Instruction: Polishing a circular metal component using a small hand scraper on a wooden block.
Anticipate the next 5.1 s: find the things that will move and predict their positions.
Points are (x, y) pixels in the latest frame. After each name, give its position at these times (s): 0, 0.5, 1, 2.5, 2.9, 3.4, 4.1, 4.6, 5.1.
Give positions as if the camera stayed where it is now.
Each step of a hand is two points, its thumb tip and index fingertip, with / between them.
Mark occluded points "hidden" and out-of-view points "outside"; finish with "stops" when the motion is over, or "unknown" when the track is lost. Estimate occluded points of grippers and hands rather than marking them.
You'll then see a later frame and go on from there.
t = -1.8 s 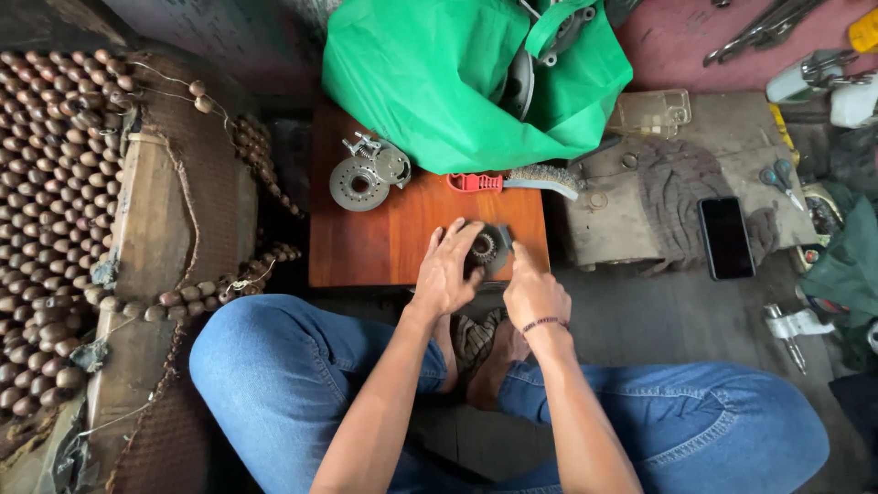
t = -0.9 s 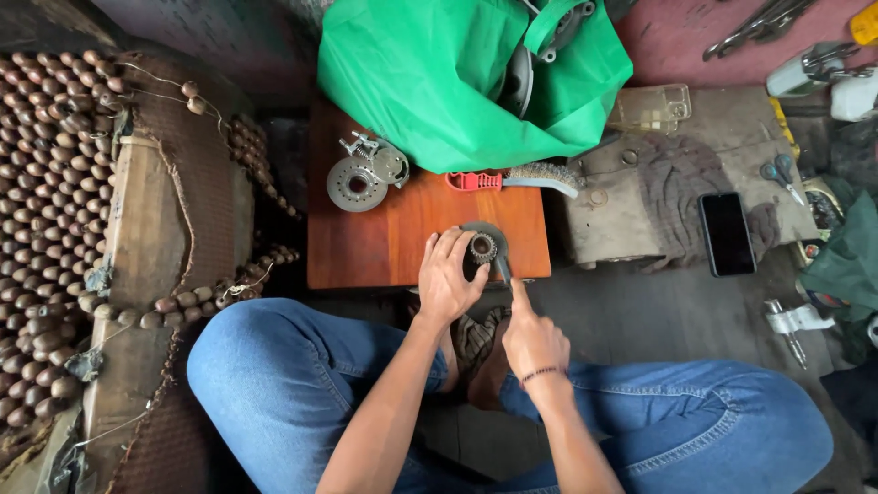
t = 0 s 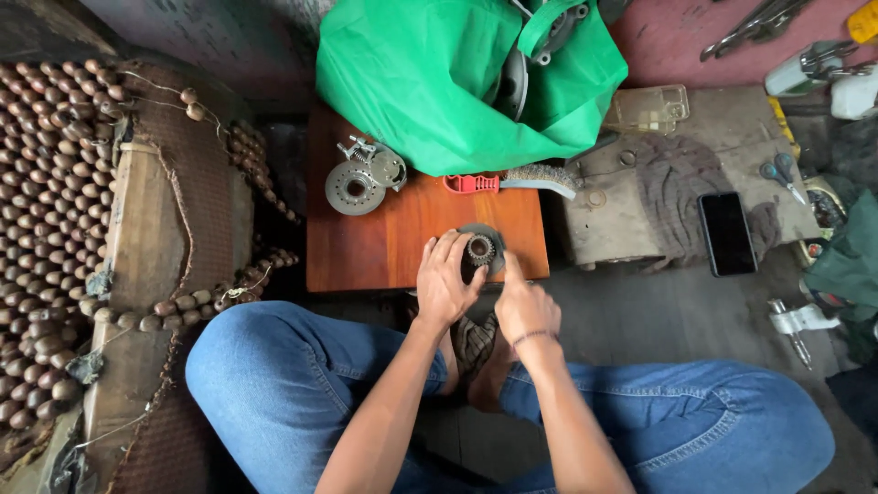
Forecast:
small flat metal scraper: (503, 252) (505, 271) (506, 263) (506, 269) (502, 251) (500, 235) (499, 235) (501, 248) (506, 272)
right hand: (509, 281)/(506, 253) (513, 304)/(511, 275) (510, 294)/(508, 267) (514, 301)/(512, 273) (508, 281)/(506, 253) (509, 264)/(506, 240) (506, 267)/(504, 239) (509, 277)/(508, 250) (516, 311)/(513, 278)

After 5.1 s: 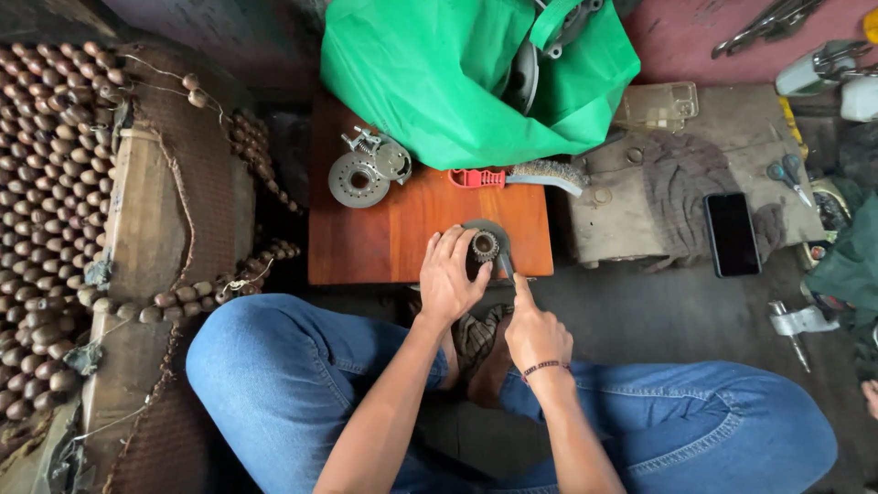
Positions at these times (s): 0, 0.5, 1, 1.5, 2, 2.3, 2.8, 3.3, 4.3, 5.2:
small flat metal scraper: (510, 269) (511, 256) (509, 233) (510, 246) (510, 268) (504, 230) (506, 242) (511, 273) (510, 229) (514, 268)
right hand: (520, 309)/(517, 276) (515, 286)/(514, 258) (515, 267)/(514, 239) (514, 278)/(513, 248) (519, 302)/(519, 272) (502, 265)/(508, 234) (511, 279)/(511, 244) (519, 311)/(518, 277) (519, 269)/(515, 237) (520, 309)/(517, 273)

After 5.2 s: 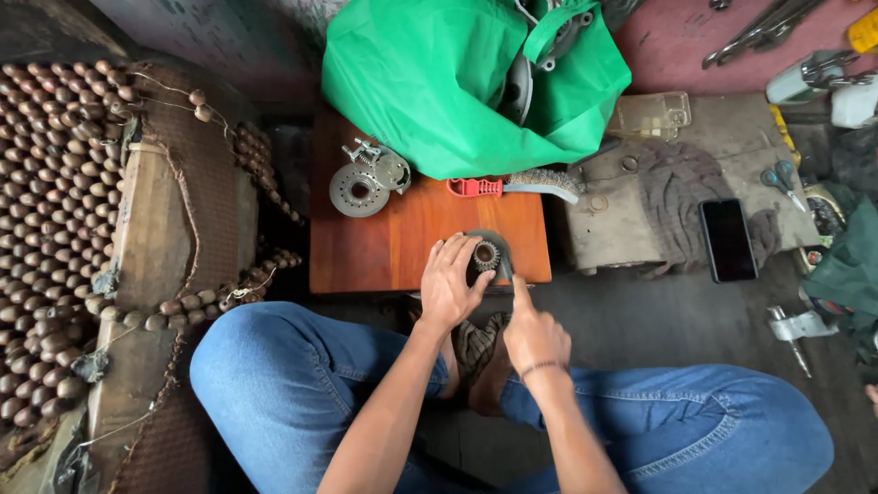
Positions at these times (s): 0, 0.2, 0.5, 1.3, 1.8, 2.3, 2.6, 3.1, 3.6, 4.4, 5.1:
small flat metal scraper: (510, 273) (510, 269) (504, 246) (511, 274) (507, 256) (502, 238) (510, 277) (510, 262) (503, 237) (509, 264) (512, 271)
right hand: (517, 314)/(514, 278) (517, 306)/(515, 272) (510, 282)/(509, 250) (519, 313)/(515, 281) (513, 289)/(512, 259) (512, 274)/(509, 242) (521, 317)/(518, 283) (517, 300)/(515, 265) (511, 272)/(509, 242) (516, 295)/(513, 266) (519, 307)/(516, 274)

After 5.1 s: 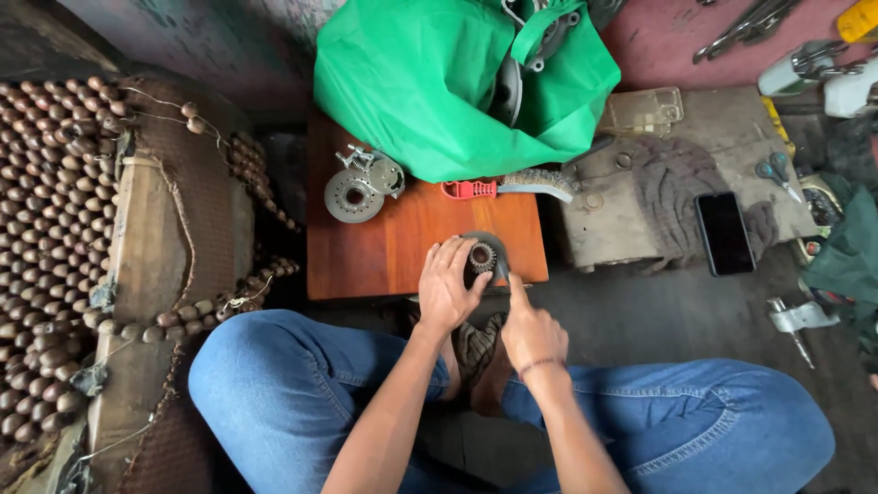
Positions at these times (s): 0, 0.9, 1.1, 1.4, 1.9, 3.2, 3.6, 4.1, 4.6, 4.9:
small flat metal scraper: (506, 272) (502, 258) (498, 242) (505, 276) (506, 271) (506, 276) (498, 241) (504, 259) (505, 279) (499, 240)
right hand: (514, 307)/(510, 274) (510, 294)/(507, 259) (507, 282)/(504, 248) (517, 314)/(513, 281) (514, 309)/(510, 274) (518, 321)/(512, 284) (506, 281)/(503, 247) (511, 288)/(507, 261) (517, 314)/(514, 284) (507, 275)/(504, 246)

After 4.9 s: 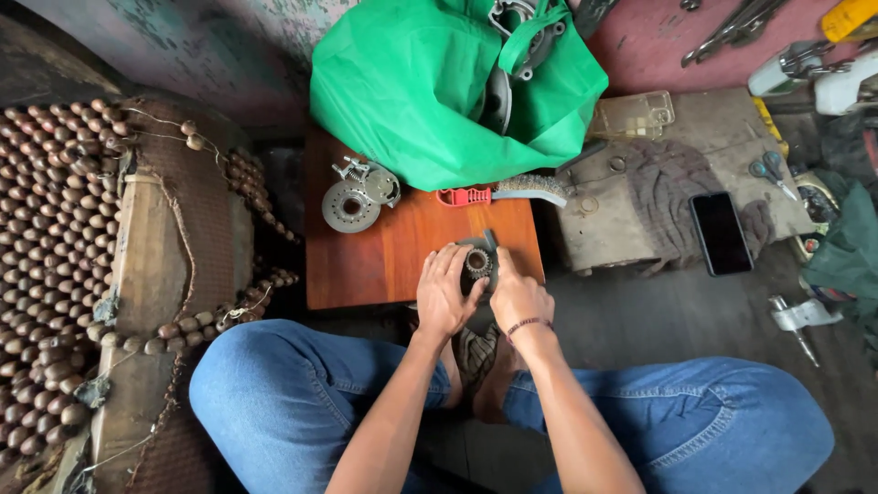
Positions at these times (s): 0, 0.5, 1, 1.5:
small flat metal scraper: (492, 246) (497, 261) (500, 282) (502, 284)
right hand: (501, 279)/(498, 251) (506, 295)/(502, 262) (512, 321)/(508, 286) (518, 331)/(508, 286)

